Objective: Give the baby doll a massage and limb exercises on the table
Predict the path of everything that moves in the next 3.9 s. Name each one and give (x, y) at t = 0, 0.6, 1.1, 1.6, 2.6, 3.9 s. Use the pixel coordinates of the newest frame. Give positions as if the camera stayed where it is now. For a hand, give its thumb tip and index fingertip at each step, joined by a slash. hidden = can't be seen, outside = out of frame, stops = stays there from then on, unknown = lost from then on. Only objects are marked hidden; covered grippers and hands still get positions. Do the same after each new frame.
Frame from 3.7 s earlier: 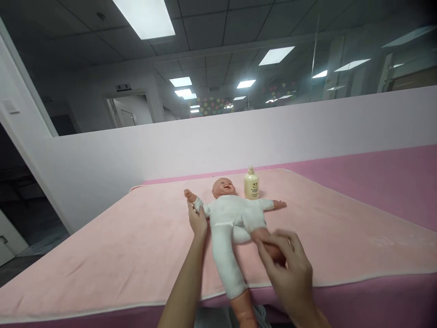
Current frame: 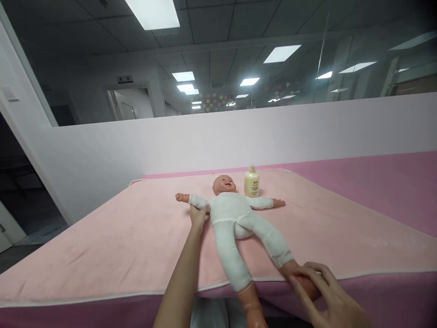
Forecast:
left hand: (208, 206)/(200, 202) (207, 206)/(201, 202) (206, 207)/(199, 203) (203, 210)/(198, 205) (204, 209)/(199, 204) (181, 200)/(188, 201)
right hand: (295, 283)/(294, 274) (250, 195)/(246, 195) (249, 194)/(242, 197) (247, 196)/(242, 198) (273, 195)/(270, 194) (271, 195)/(269, 194)

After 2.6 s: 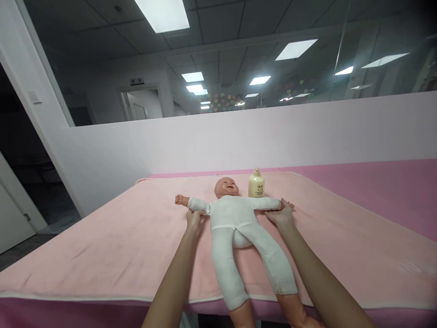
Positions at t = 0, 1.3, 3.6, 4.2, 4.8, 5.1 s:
left hand: (204, 213)/(199, 207) (181, 202)/(188, 203) stops

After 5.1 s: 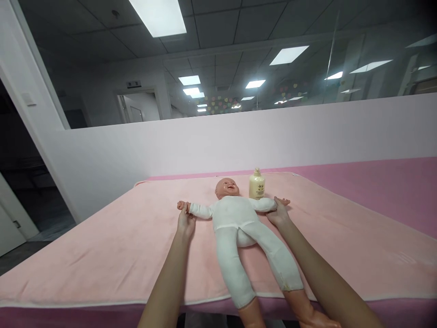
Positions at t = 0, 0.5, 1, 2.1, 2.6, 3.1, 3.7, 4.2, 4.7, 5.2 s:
left hand: (186, 204)/(189, 203) (186, 204)/(187, 204) (186, 206)/(185, 207) (194, 204)/(190, 205) (193, 202)/(192, 204) (194, 203)/(193, 204) (197, 202)/(194, 205) (195, 202)/(194, 203) (196, 205)/(189, 201) (196, 205)/(189, 201)

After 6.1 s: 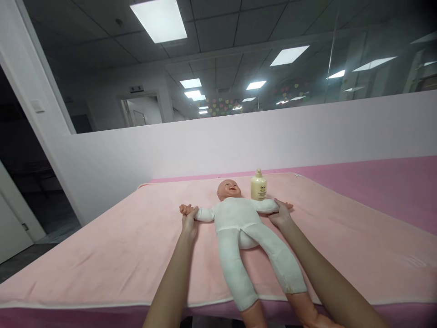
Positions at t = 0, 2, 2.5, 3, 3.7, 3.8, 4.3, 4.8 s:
left hand: (198, 207)/(191, 204) (212, 210)/(202, 203) (202, 207)/(186, 204) (194, 209)/(173, 207) (189, 209)/(183, 209) stops

